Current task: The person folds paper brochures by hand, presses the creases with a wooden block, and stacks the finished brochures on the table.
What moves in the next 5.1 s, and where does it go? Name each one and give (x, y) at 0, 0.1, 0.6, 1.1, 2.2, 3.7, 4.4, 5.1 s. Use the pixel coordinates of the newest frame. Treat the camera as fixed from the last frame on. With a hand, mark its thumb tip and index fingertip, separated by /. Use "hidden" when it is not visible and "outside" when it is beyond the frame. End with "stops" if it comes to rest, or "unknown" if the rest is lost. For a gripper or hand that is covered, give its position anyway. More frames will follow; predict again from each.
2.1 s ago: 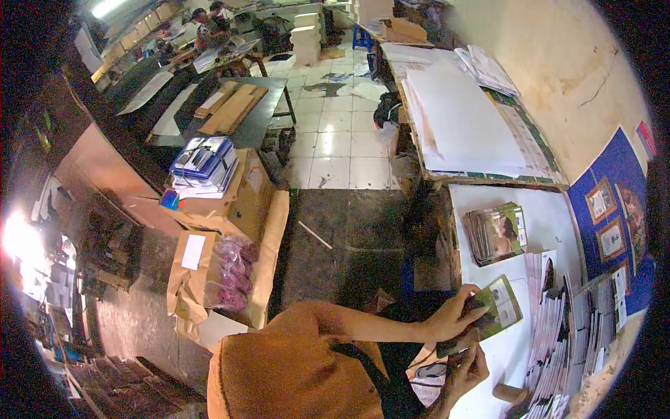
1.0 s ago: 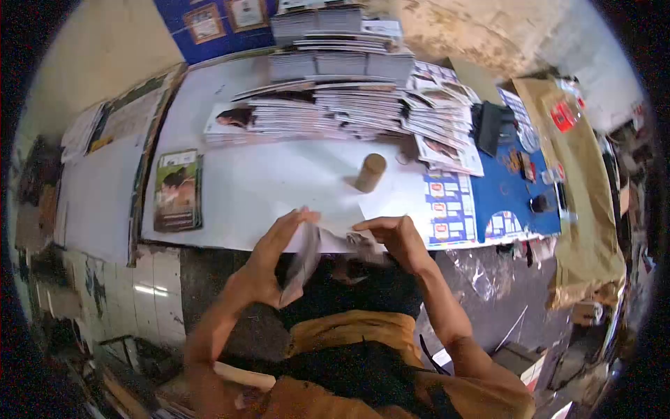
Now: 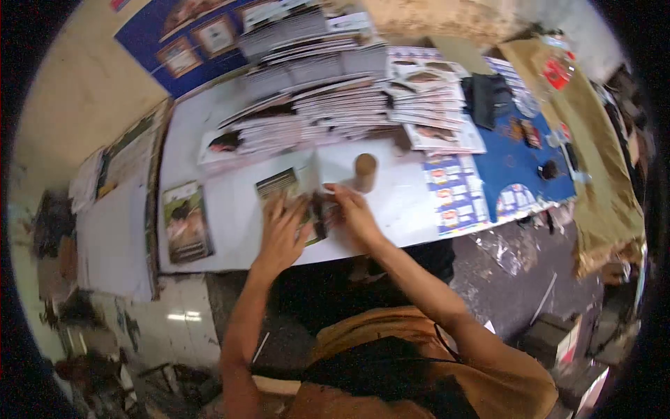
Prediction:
printed paper brochure: (295, 204) (291, 199) (277, 207) (282, 206) (285, 209) (273, 230) (263, 60) hidden
cylindrical wooden block: (364, 173) (364, 173) (364, 173) (364, 173) (364, 173) (418, 177) (431, 179) (432, 188)
left hand: (310, 228)/(305, 200) (309, 226)/(301, 198) (268, 229)/(258, 213) (269, 229)/(263, 211) (271, 229)/(269, 215) (270, 235)/(278, 207) (238, 83)/(251, 62) (212, 214)/(190, 201)
right hand: (331, 191)/(323, 187) (315, 205)/(313, 189) (283, 230)/(274, 204) (286, 226)/(280, 203) (349, 200)/(371, 163) (406, 188)/(421, 165) (422, 187)/(437, 168) (412, 199)/(448, 167)

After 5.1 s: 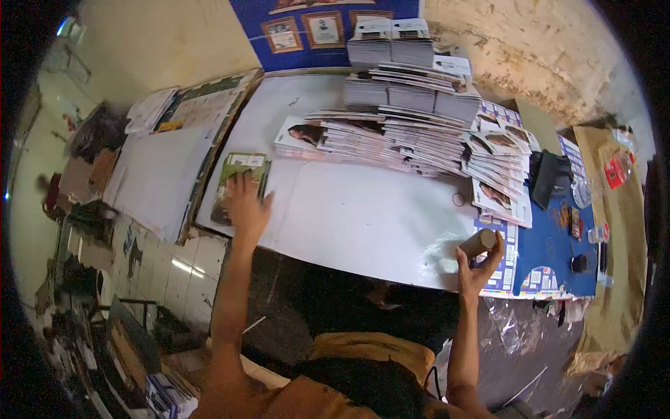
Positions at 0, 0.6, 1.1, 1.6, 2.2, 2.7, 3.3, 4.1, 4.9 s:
printed paper brochure: (240, 189) (383, 242) (373, 258) (372, 266) (375, 258) (373, 248) (366, 246) (369, 230) (351, 227)
left hand: (271, 192)/(255, 172) (374, 257)/(343, 215) (361, 256)/(384, 229) (335, 253)/(374, 226) (354, 238)/(350, 216) (384, 279)/(383, 241) (335, 284)/(372, 236) (389, 261)/(384, 231) (375, 224)/(364, 202)
right hand: (457, 248)/(497, 231) (403, 273)/(403, 251) (363, 300)/(381, 280) (387, 277)/(384, 275) (404, 279)/(398, 257) (375, 291)/(389, 293) (408, 240)/(418, 214) (414, 230)/(407, 218) (391, 218)/(403, 193)

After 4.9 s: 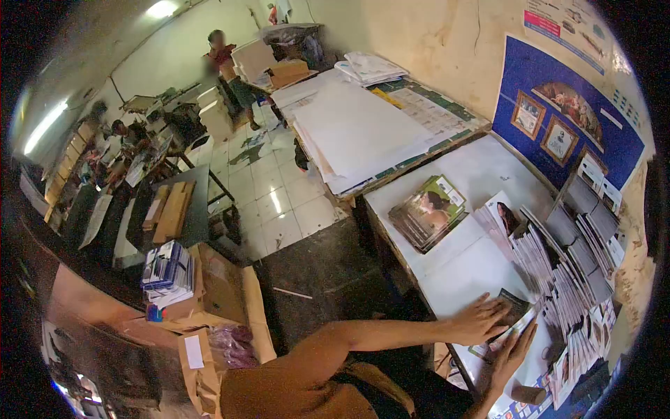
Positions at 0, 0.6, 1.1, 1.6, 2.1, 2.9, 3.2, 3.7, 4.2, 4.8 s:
printed paper brochure: (506, 323) (510, 322) (503, 307) (503, 315) (503, 323) (507, 324) (507, 323) (501, 316) stops
left hand: (501, 328)/(505, 305) (498, 331)/(508, 307) (497, 324)/(507, 297) (488, 327)/(493, 309) (496, 326)/(508, 296) (499, 323)/(509, 308) (500, 327)/(507, 315) (477, 321)/(489, 304) (479, 317)/(491, 304) (479, 316)/(491, 306)
right hand: (517, 334)/(533, 322) (514, 339)/(527, 323) (491, 324)/(515, 312) (492, 336)/(506, 323) (488, 333)/(510, 319) (490, 331)/(514, 319) (490, 331)/(518, 319) (490, 330)/(509, 316) (494, 331)/(516, 317) (494, 327)/(512, 313)

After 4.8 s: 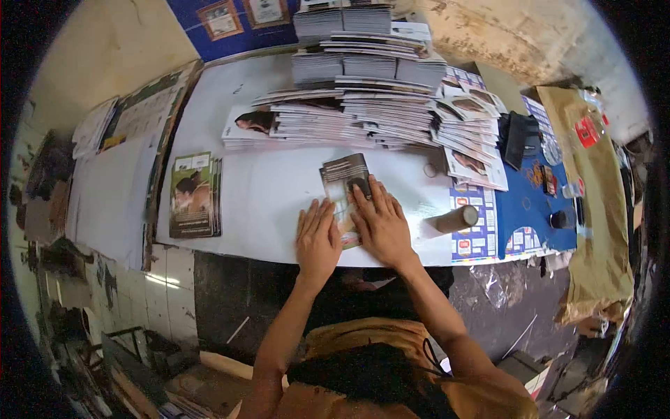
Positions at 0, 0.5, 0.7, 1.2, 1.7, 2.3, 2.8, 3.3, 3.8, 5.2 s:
printed paper brochure: (350, 197) (347, 199) (348, 199) (347, 200) (354, 200) (353, 202) (352, 201) (331, 228) (521, 105) hidden
cylindrical wooden block: (456, 219) (456, 219) (456, 219) (456, 219) (456, 219) (366, 178) (393, 241) (475, 221) (474, 220) (470, 223)
left hand: (331, 223)/(331, 204) (334, 223)/(331, 205) (335, 223)/(332, 205) (337, 225)/(333, 205) (338, 224)/(335, 206) (339, 225)/(336, 206) (340, 227)/(336, 207) (327, 233)/(333, 203) (492, 121)/(510, 111) (208, 269)/(197, 254)

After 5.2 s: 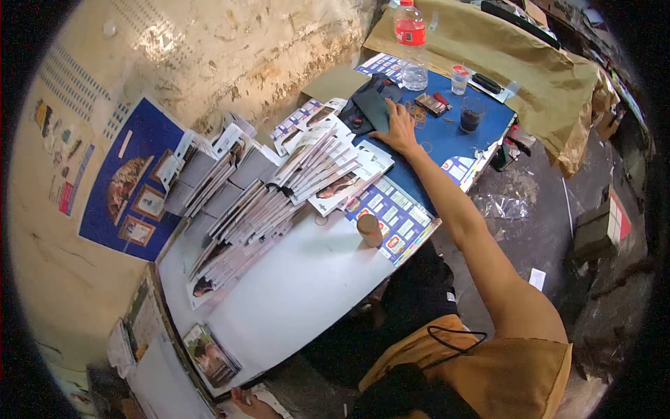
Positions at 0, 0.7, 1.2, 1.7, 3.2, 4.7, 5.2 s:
printed paper brochure: (210, 355) (210, 355) (210, 355) (209, 361) (284, 325) (307, 335) (278, 321)
left hand: (245, 392)/(233, 387) (256, 346)/(239, 338) (250, 342)/(239, 340) (230, 367)/(216, 374) (257, 341)/(274, 298) (307, 330)/(293, 305) (289, 347)/(261, 307)
right hand: (371, 136)/(387, 99) (365, 124)/(386, 92) (415, 94)/(423, 88) (413, 95)/(421, 87) (308, 355)/(300, 330) (323, 352)/(334, 343) (304, 277)/(304, 286)

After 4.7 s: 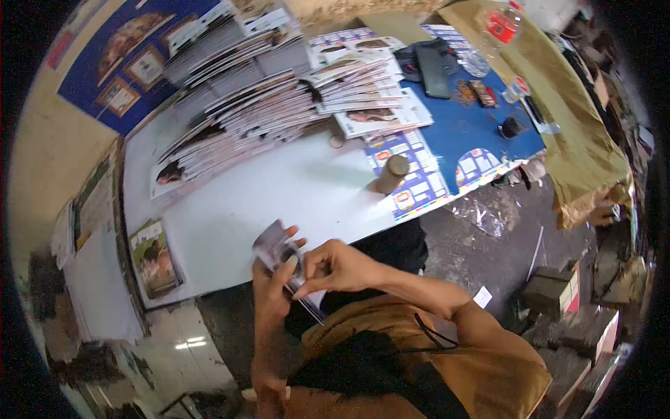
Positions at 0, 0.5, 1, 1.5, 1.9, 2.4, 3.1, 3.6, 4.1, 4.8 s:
printed paper brochure: (288, 267) (260, 242) (299, 210) (281, 210) (271, 211) (267, 210) (267, 211) (268, 211) (276, 211) (276, 213)
cylindrical wooden block: (392, 175) (392, 175) (392, 175) (392, 175) (392, 175) (392, 175) (392, 175) (392, 175) (393, 175) (279, 155)
left hand: (293, 263)/(280, 225) (268, 278)/(248, 217) (311, 248)/(295, 204) (299, 227)/(274, 199) (267, 241)/(252, 219) (264, 239)/(252, 219) (264, 239)/(255, 221) (267, 241)/(260, 220) stops
right hand: (302, 294)/(316, 286) (313, 196)/(304, 208) (330, 192)/(338, 198) (300, 221)/(294, 191) (282, 223)/(275, 193) (274, 224)/(270, 194) (273, 225)/(270, 195) (275, 227)/(272, 196) (380, 183)/(409, 153) (284, 170)/(269, 151)

